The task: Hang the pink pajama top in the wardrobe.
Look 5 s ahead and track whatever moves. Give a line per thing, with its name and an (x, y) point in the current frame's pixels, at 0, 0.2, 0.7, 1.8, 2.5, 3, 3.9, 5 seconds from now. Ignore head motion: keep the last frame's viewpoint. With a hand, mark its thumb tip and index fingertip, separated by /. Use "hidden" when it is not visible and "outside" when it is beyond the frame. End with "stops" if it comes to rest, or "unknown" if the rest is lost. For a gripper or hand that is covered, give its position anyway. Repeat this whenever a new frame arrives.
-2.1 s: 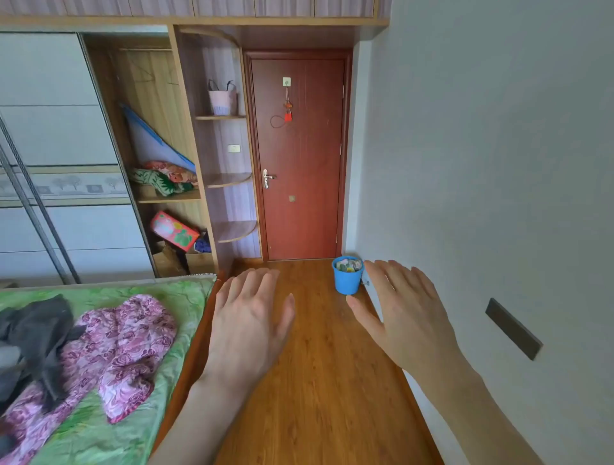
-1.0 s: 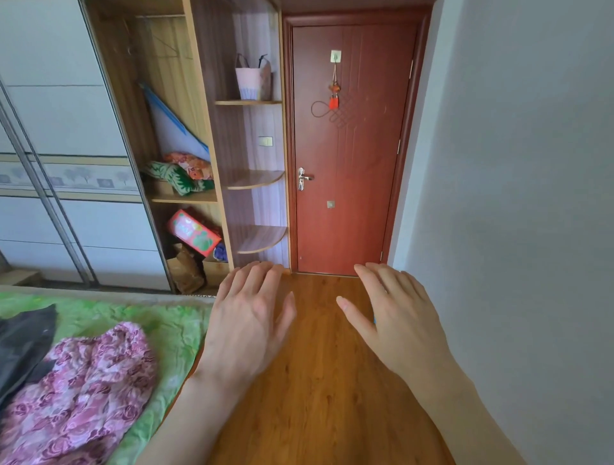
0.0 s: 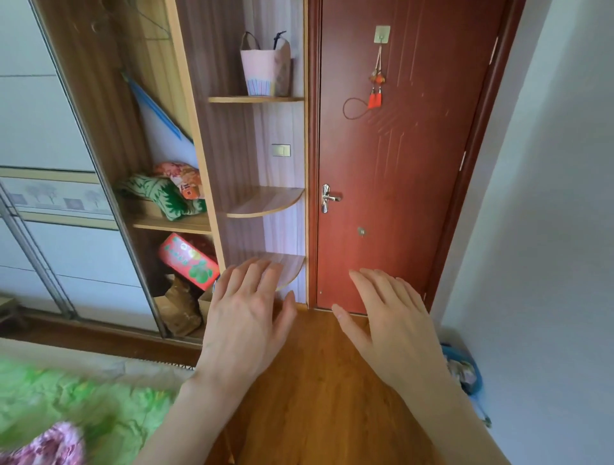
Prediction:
left hand: (286, 294)/(276, 276) (288, 246)/(278, 236) (256, 210)/(244, 205) (142, 194)/(127, 193) (68, 185)/(50, 186) (37, 188)/(18, 190) outside outside
right hand: (339, 305)/(354, 277) (335, 254)/(344, 237) (295, 204)/(299, 194) (164, 194)/(164, 182) (87, 173)/(84, 170) (55, 184)/(48, 181) outside outside

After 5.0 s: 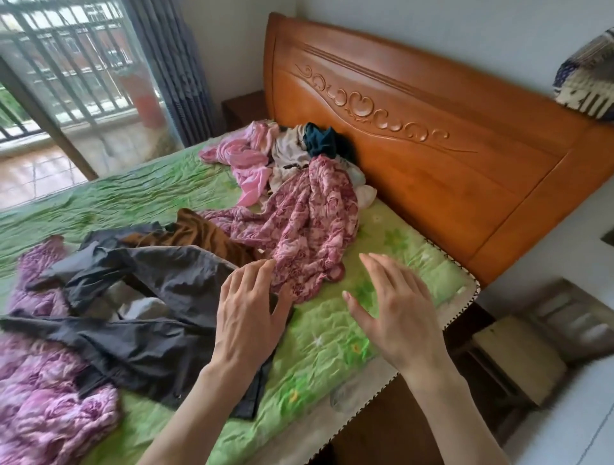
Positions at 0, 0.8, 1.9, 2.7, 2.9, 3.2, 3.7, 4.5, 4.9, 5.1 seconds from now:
pink floral pajama top: (302, 225) (302, 225) (306, 227) (298, 220) (290, 219) (309, 204) (310, 164) (326, 191) (308, 199) (298, 201)
left hand: (284, 286)/(271, 263) (290, 267)/(283, 257) (299, 301)/(296, 291) (275, 256)/(277, 246) (268, 225)/(264, 218) (259, 158)/(259, 158) (294, 66)/(266, 16) (295, 120)/(289, 100) (292, 116)/(283, 104) (277, 129)/(270, 107)
right hand: (348, 292)/(366, 257) (322, 261)/(325, 242) (321, 274)/(313, 273) (316, 232)/(312, 234) (304, 198)/(303, 203) (292, 123)/(284, 133) outside/(300, 10) (321, 95)/(315, 97) (311, 124)/(306, 108) (304, 121)/(300, 111)

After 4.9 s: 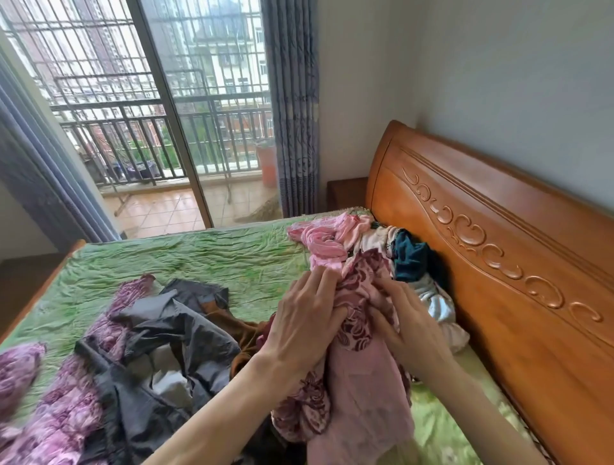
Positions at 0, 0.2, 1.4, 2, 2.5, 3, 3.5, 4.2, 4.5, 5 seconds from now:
pink floral pajama top: (357, 364) (344, 358) (348, 343) (286, 332) (141, 390) outside hidden hidden hidden hidden
left hand: (345, 300)/(338, 283) (326, 302)/(323, 279) (271, 258)/(263, 246) (185, 270)/(190, 251) outside outside unknown
right hand: (370, 309)/(372, 282) (367, 292)/(363, 283) (379, 260)/(389, 240) (322, 224)/(328, 226) (134, 236)/(143, 220) outside outside unknown

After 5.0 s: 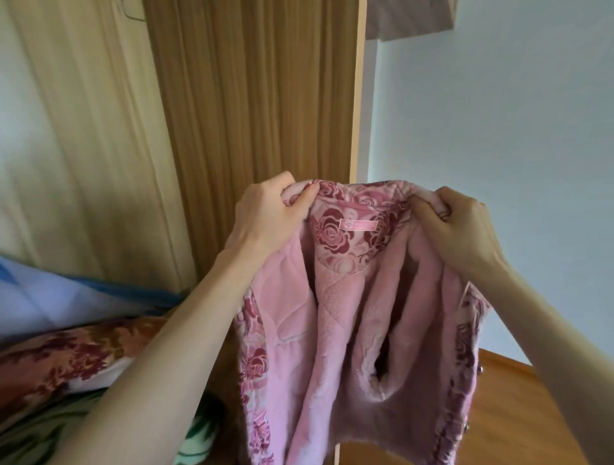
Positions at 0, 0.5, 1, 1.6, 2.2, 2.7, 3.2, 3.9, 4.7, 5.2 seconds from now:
pink floral pajama top: (355, 321) (320, 269) (269, 257) (188, 190) (166, 145) (125, 129) (114, 117) (120, 134) (88, 182) (91, 191)
blue wire hanger: (130, 10) (130, 10) (130, 10) (130, 10) (130, 10) (130, 10) outside (134, 5) (188, 113) (193, 123)
left hand: (313, 184)/(278, 208) (257, 168)/(229, 191) (175, 144)/(157, 178) (70, 8)/(32, 45) outside outside outside outside outside (22, 7)/outside
right hand: (417, 201)/(446, 223) (337, 171)/(352, 186) (269, 148)/(266, 156) (209, 65)/(214, 82) (194, 53)/(204, 69) outside outside outside (199, 27)/(199, 42) (197, 44)/(191, 60)

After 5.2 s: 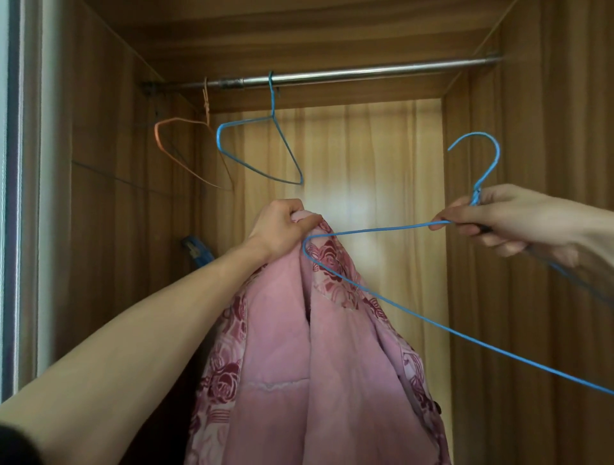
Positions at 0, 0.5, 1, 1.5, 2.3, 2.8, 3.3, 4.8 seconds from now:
pink floral pajama top: (312, 355) (326, 360) (335, 364) (340, 362) (332, 354) (341, 359) (353, 366) (342, 348)
blue wire hanger: (465, 273) (444, 287) (404, 304) (414, 308) (381, 278) (368, 271) (333, 281) (334, 258)
left hand: (316, 216)/(293, 226) (345, 218)/(316, 230) (360, 220)/(338, 230) (387, 215)/(372, 224) (353, 226)/(338, 229) (346, 224)/(331, 226) (316, 242)/(298, 248) (322, 210)/(315, 214)
right hand: (441, 216)/(432, 233) (416, 235)/(413, 253) (380, 244)/(371, 244) (395, 236)/(403, 224) (405, 301)/(390, 286) (421, 326)/(424, 324) (446, 249)/(451, 248) (359, 236)/(368, 210)

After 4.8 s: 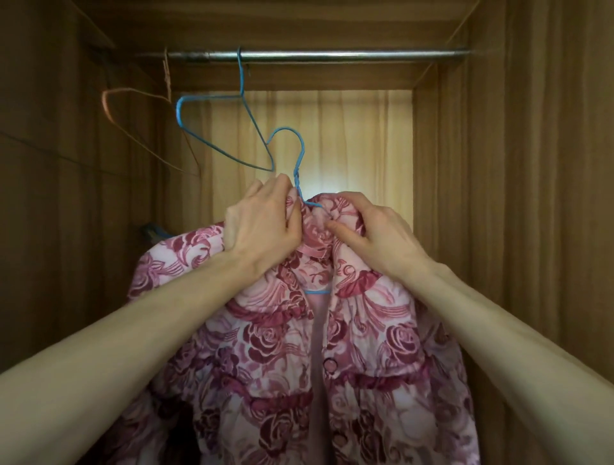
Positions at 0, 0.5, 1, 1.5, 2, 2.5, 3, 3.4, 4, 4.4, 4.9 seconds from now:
pink floral pajama top: (312, 336) (318, 331) (323, 324) (314, 315) (335, 306) (402, 222) (433, 203) (445, 197) (444, 195) (446, 204) (436, 212)
blue wire hanger: (305, 244) (324, 240) (332, 238) (316, 224) (335, 205) (385, 114) (421, 108) (425, 110) (425, 113) (432, 124) (425, 131)
left hand: (294, 195)/(286, 199) (289, 199)/(287, 217) (321, 204)/(292, 213) (298, 186)/(270, 194) (322, 167)/(300, 178) (376, 83)/(354, 84) (405, 124)/(385, 95) (428, 90)/(400, 89) (430, 88)/(410, 96) (436, 107)/(418, 111) (428, 123)/(409, 113)
right hand: (331, 223)/(340, 196) (354, 206)/(360, 209) (366, 199)/(373, 204) (371, 193)/(364, 192) (371, 197)/(397, 175) (434, 70)/(459, 59) (475, 70)/(486, 58) (469, 61)/(480, 52) (459, 65)/(479, 57) (471, 89)/(479, 80) (447, 105)/(470, 88)

